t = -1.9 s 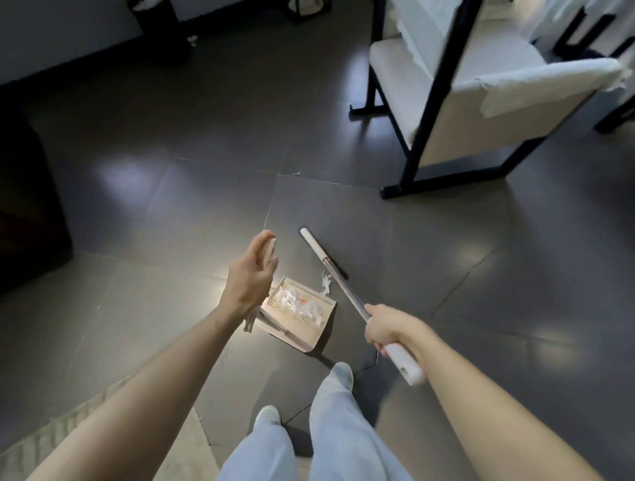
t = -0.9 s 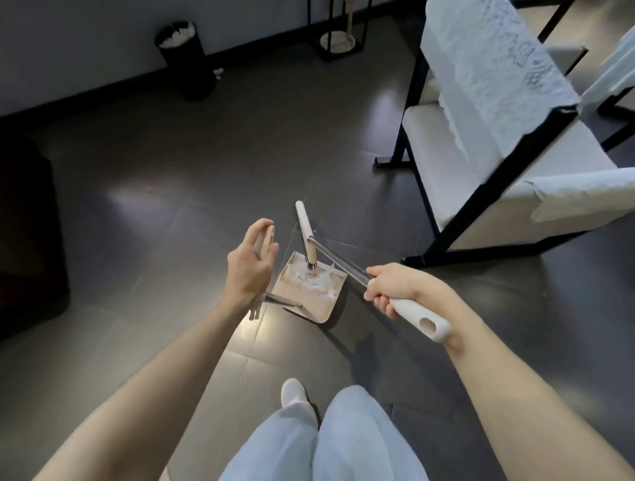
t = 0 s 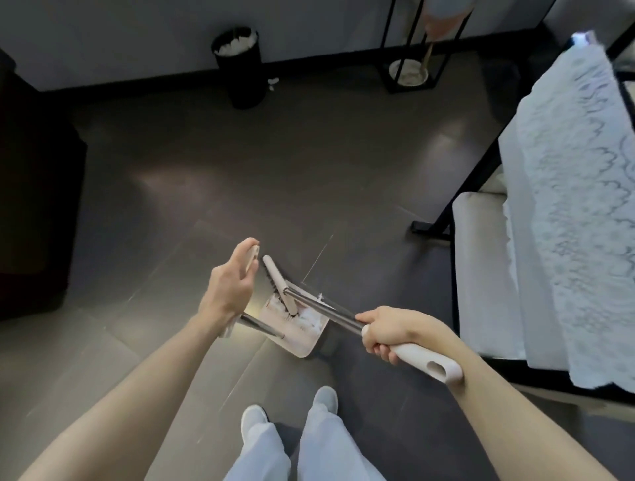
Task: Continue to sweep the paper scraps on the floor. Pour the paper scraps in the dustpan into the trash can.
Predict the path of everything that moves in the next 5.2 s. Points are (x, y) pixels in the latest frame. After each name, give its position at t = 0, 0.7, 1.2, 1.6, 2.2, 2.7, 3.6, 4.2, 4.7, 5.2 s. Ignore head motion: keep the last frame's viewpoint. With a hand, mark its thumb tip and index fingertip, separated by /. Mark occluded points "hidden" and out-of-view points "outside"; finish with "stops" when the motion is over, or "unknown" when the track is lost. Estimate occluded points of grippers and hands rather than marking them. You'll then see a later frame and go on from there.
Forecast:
broom with white grip: (342, 319) (209, 98) outside outside outside outside outside outside outside outside
beige long-handled dustpan: (294, 323) (150, 93) outside outside outside outside outside outside outside outside
bunch of white paper scraps: (304, 314) (230, 150) (207, 53) outside outside outside (218, 8) (217, 10) (215, 13) (222, 25)
left hand: (255, 259)/(257, 243) (99, 45)/(94, 24) outside outside outside outside outside outside outside outside
right hand: (371, 345)/(350, 316) (211, 119)/(225, 103) outside outside outside outside outside outside outside outside

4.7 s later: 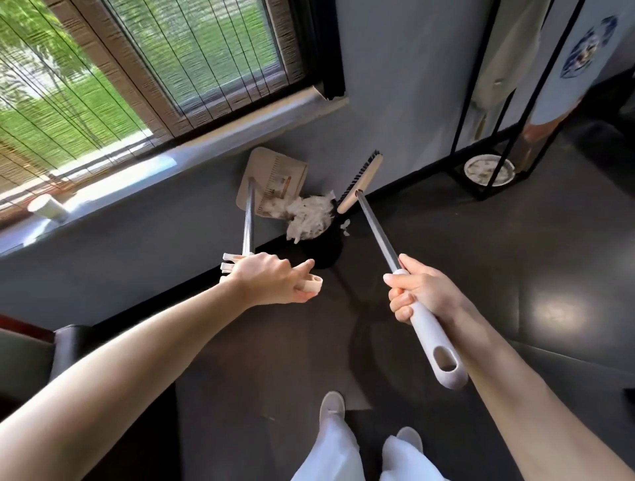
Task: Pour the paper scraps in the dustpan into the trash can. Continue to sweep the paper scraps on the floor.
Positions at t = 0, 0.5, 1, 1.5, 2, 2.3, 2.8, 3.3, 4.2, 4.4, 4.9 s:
broom with white grip: (393, 262) (401, 281) (429, 291) (409, 297) (415, 302) (427, 290) (416, 299) (427, 315) (371, 402) outside outside
beige long-handled dustpan: (268, 185) (298, 198) (302, 194) (299, 207) (310, 202) (291, 193) (321, 199) (313, 190) outside outside outside
bunch of white paper scraps: (306, 216) (312, 222) (314, 219) (316, 225) (320, 220) stops
left hand: (316, 282)/(321, 247) (347, 302)/(349, 271) (331, 309)/(312, 293) (345, 332)/(321, 317) (343, 294)/(340, 264) (324, 260)/(325, 224) (371, 305)/(360, 285) (345, 290)/(326, 267) (230, 389)/(193, 339) outside/(169, 478) outside
right hand: (380, 277)/(392, 251) (389, 295)/(397, 267) (414, 305)/(423, 277) (398, 313)/(403, 281) (403, 319)/(414, 290) (414, 305)/(425, 276) (409, 314)/(417, 288) (421, 335)/(424, 304) (367, 447)/(378, 381) outside/(364, 456) outside

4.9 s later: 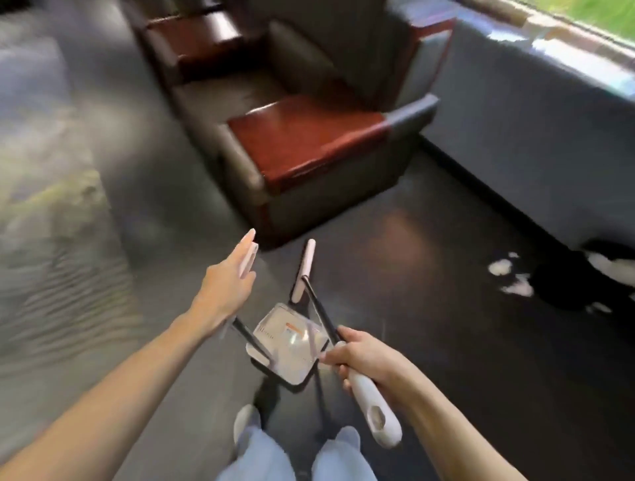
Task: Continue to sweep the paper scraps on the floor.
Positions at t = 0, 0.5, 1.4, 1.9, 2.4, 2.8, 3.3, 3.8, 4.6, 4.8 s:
broom with white grip: (331, 331) outside outside outside outside outside outside outside outside outside
beige long-handled dustpan: (287, 344) outside outside outside outside outside outside outside outside outside
left hand: (251, 273)/(253, 228) outside outside outside outside outside outside outside outside outside
right hand: (323, 361)/(321, 345) outside outside outside outside outside outside outside outside outside

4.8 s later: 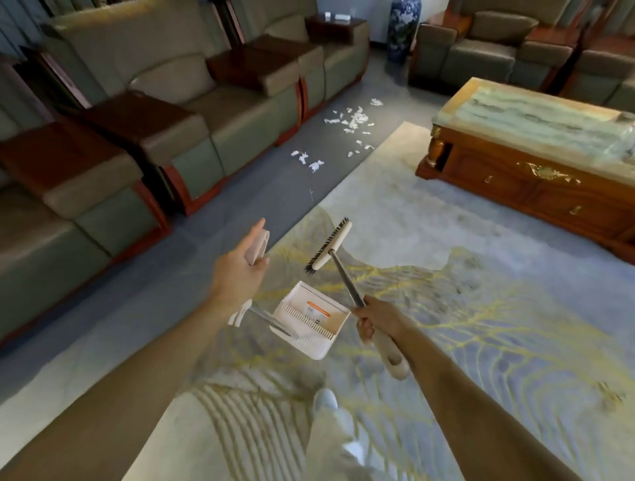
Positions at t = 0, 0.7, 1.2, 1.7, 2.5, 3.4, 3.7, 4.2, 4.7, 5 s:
broom with white grip: (354, 295) (308, 108) (321, 87) (317, 94) (308, 81) (310, 71) (326, 68) (369, 67) (378, 85) (371, 82)
beige long-handled dustpan: (309, 320) (274, 117) (289, 84) (295, 78) (280, 73) (280, 66) (296, 56) (334, 59) (349, 57) (348, 57)
left hand: (266, 256)/(260, 218) (251, 86)/(251, 67) (275, 65)/(274, 54) (286, 68)/(288, 58) (269, 64)/(268, 54) (275, 57)/(276, 49) (292, 47)/(294, 38) (329, 54)/(332, 44) (341, 52)/(343, 43) (341, 51)/(343, 42)
right hand: (353, 316)/(360, 311) (307, 117)/(308, 112) (320, 93)/(320, 93) (315, 97)/(317, 99) (308, 83)/(309, 85) (311, 70)/(313, 74) (324, 71)/(325, 73) (367, 69)/(369, 74) (379, 85)/(380, 90) (372, 83)/(374, 87)

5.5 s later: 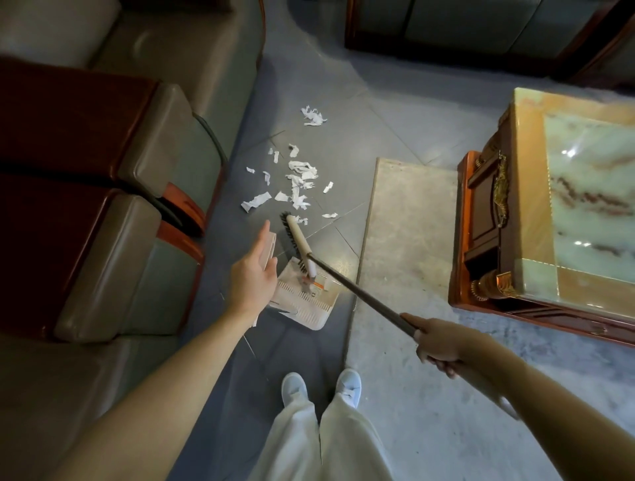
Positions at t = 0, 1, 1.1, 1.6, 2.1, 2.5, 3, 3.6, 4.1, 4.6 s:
broom with white grip: (377, 304) (360, 150) (354, 156) (348, 145) (320, 138) (328, 164) (369, 172) (331, 181) (307, 108) (275, 109)
beige long-handled dustpan: (304, 296) (284, 154) (282, 150) (264, 144) (254, 142) (252, 149) (271, 167) (257, 167) (211, 139) (219, 100)
pile of torn white paper scraps: (299, 182) (299, 182) (299, 182) (287, 196) (282, 202) (270, 216) (290, 231) (285, 232) (244, 230) (250, 206)
left hand: (272, 258)/(262, 218) (237, 129)/(230, 96) (237, 126)/(228, 94) (229, 127)/(218, 95) (214, 117)/(201, 88) (223, 117)/(210, 86) (254, 134)/(251, 99) (230, 137)/(222, 101) (164, 110)/(153, 82) (166, 81)/(151, 53)
right hand: (420, 349)/(399, 310) (377, 167)/(368, 159) (373, 172)/(361, 162) (373, 161)/(357, 147) (338, 149)/(324, 142) (360, 176)/(344, 166) (387, 192)/(376, 175) (357, 199)/(346, 184) (320, 125)/(315, 118) (288, 117)/(283, 115)

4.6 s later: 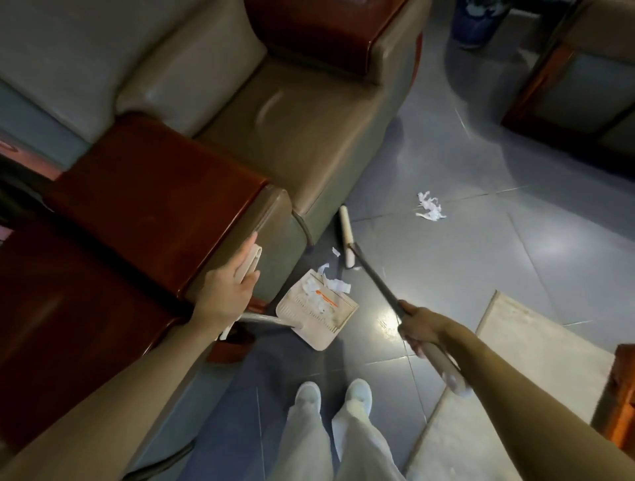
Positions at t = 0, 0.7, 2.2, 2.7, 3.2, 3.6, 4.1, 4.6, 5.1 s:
broom with white grip: (389, 297) (456, 325) (526, 202) (477, 393) outside outside hidden hidden hidden
beige long-handled dustpan: (316, 310) (331, 280) (477, 130) (482, 284) outside outside hidden hidden hidden
pile of torn white paper scraps: (320, 300) (336, 268) (489, 124) (513, 280) outside hidden hidden hidden hidden
left hand: (256, 268)/(251, 230) (296, 230)/(291, 192) (490, 88)/(524, 62) (542, 261)/(617, 262) outside unknown
right hand: (403, 331)/(397, 302) (477, 364)/(462, 319) (511, 229)/(533, 219) (424, 395)/(466, 394) outside outside unknown

